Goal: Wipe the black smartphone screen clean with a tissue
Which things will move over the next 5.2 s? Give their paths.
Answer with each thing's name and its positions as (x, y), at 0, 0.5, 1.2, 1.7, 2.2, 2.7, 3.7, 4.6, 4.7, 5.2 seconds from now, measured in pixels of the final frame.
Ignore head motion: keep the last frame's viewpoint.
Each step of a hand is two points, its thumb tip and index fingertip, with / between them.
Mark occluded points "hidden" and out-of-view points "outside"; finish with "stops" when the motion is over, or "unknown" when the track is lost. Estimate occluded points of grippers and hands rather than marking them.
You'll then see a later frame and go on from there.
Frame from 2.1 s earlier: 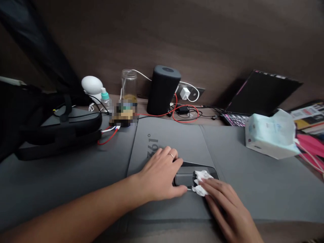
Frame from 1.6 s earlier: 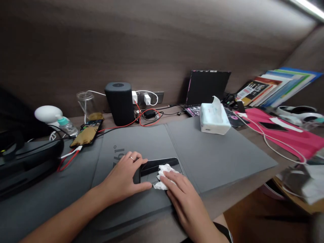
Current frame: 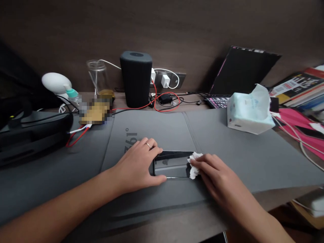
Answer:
crumpled white tissue: (195, 165) (188, 170) (191, 168) (191, 170) (173, 169) (160, 168) (195, 165) (198, 161) (192, 160) (182, 169)
right hand: (201, 168)/(187, 163) (193, 173)/(180, 167) (193, 169)/(184, 166) (195, 172)/(185, 169) (181, 172)/(168, 167) (166, 170)/(155, 169) (201, 177)/(189, 162) (202, 172)/(193, 166) (200, 170)/(190, 166) (188, 167)/(184, 169)

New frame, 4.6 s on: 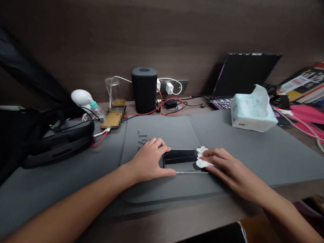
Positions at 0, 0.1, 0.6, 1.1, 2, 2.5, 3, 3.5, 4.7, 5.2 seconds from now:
crumpled white tissue: (202, 157) (197, 157) (188, 163) (215, 149) (234, 152) (234, 152) (211, 145) (202, 139) (172, 147) (201, 159)
clear glass screen protector: (184, 161) (184, 161) (184, 161) (184, 161) (181, 160) (179, 136) stops
left hand: (175, 172)/(171, 152) (174, 171)/(170, 152) (176, 174)/(171, 151) (174, 171)/(170, 151) (174, 174)/(171, 151) (168, 155)/(162, 129) (170, 157)/(169, 144) (169, 155)/(169, 147) (179, 166)/(176, 144) (166, 156)/(173, 148)
right hand: (207, 166)/(197, 161) (204, 164)/(195, 161) (192, 160)/(189, 162) (223, 154)/(216, 146) (202, 173)/(192, 156) (197, 133)/(193, 137) (223, 158)/(217, 143) (212, 141)/(208, 144) (171, 163)/(165, 159) (200, 171)/(191, 163)

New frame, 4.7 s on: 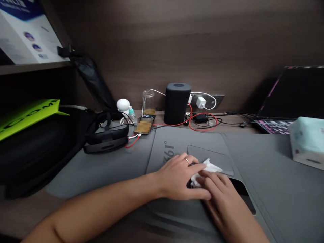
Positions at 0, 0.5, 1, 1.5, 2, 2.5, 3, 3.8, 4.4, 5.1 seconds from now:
crumpled white tissue: (205, 171) (247, 200) (209, 172) (244, 199) (208, 179) (237, 186) (204, 174) (212, 181) (238, 200) (215, 200)
left hand: (213, 198)/(209, 169) (197, 180)/(206, 173) (201, 179)/(213, 177) (199, 183)/(213, 172) (197, 182)/(208, 175) (202, 175)/(206, 173) (202, 177)/(210, 181) (195, 183)/(209, 174) (206, 217)/(218, 187) (197, 183)/(210, 175)
right hand: (203, 190)/(195, 183) (245, 216)/(230, 201) (199, 193)/(188, 179) (250, 222)/(235, 195) (199, 199)/(189, 180) (245, 207)/(225, 185) (199, 195)/(186, 176) (218, 196)/(202, 178) (247, 221)/(225, 202) (221, 217)/(202, 203)

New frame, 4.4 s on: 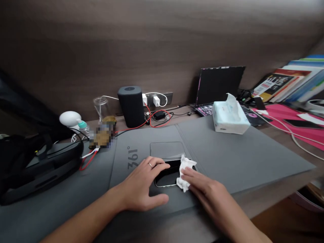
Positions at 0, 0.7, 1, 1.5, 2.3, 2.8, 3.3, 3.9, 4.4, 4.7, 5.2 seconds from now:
crumpled white tissue: (185, 172) (170, 181) (193, 169) (162, 164) (172, 161) (210, 161) (217, 147) stops
clear glass screen protector: (167, 150) (167, 150) (167, 150) (167, 150) (167, 150) (167, 150) (166, 152) (171, 164) (174, 172) stops
left hand: (166, 198)/(172, 169) (155, 173)/(165, 161) (154, 172)/(165, 160) (155, 173)/(165, 157) (153, 169)/(161, 153) (154, 170)/(162, 156) (149, 161)/(151, 144) (160, 167)/(158, 149) (164, 181)/(165, 166) (161, 180)/(164, 164) (161, 181)/(163, 165)
right hand: (192, 185)/(179, 178) (176, 192)/(163, 188) (198, 182)/(186, 174) (160, 186)/(145, 174) (176, 175)/(165, 168) (226, 178)/(205, 164) (172, 154)/(170, 140) (187, 164)/(181, 163) (189, 179)/(182, 157) (188, 182)/(181, 163) (189, 182)/(181, 164)

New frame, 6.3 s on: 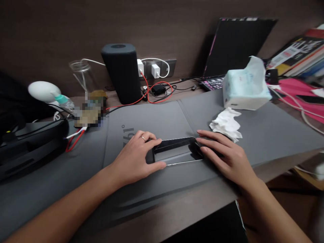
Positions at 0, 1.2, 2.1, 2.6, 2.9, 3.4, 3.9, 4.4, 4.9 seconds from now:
crumpled white tissue: (226, 124) (158, 155) (155, 157) (173, 156) (172, 154) (194, 159) (200, 155) (171, 155) (166, 156)
left hand: (165, 162)/(165, 143) (165, 163)/(164, 149) (163, 164)/(163, 150) (161, 162)/(162, 146) (165, 164)/(166, 145) stops
right hand: (205, 149)/(195, 141) (165, 154)/(162, 156) (163, 158)/(163, 160) (182, 157)/(180, 159) (180, 154)/(172, 155) (197, 167)/(184, 155) (201, 164)/(189, 159) (174, 166)/(160, 161) (177, 162)/(161, 161)

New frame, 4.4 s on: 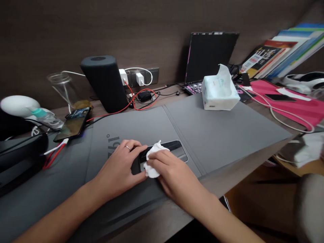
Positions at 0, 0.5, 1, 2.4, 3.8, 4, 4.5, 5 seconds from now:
crumpled white tissue: (154, 159) (151, 160) (154, 155) (179, 150) (159, 150) (145, 152) (161, 151) (176, 150)
left hand: (145, 167)/(150, 148) (149, 168)/(149, 149) (150, 168)/(149, 150) (150, 168)/(147, 148) (151, 167)/(148, 150) (150, 167)/(146, 154) (150, 167)/(148, 149) (151, 168)/(148, 150)
right hand: (158, 169)/(145, 166) (161, 165)/(145, 166) (162, 160)/(149, 160) (184, 154)/(174, 154) (163, 153)/(154, 153) (149, 156)/(143, 158) (165, 155)/(156, 155) (182, 159)/(169, 150)

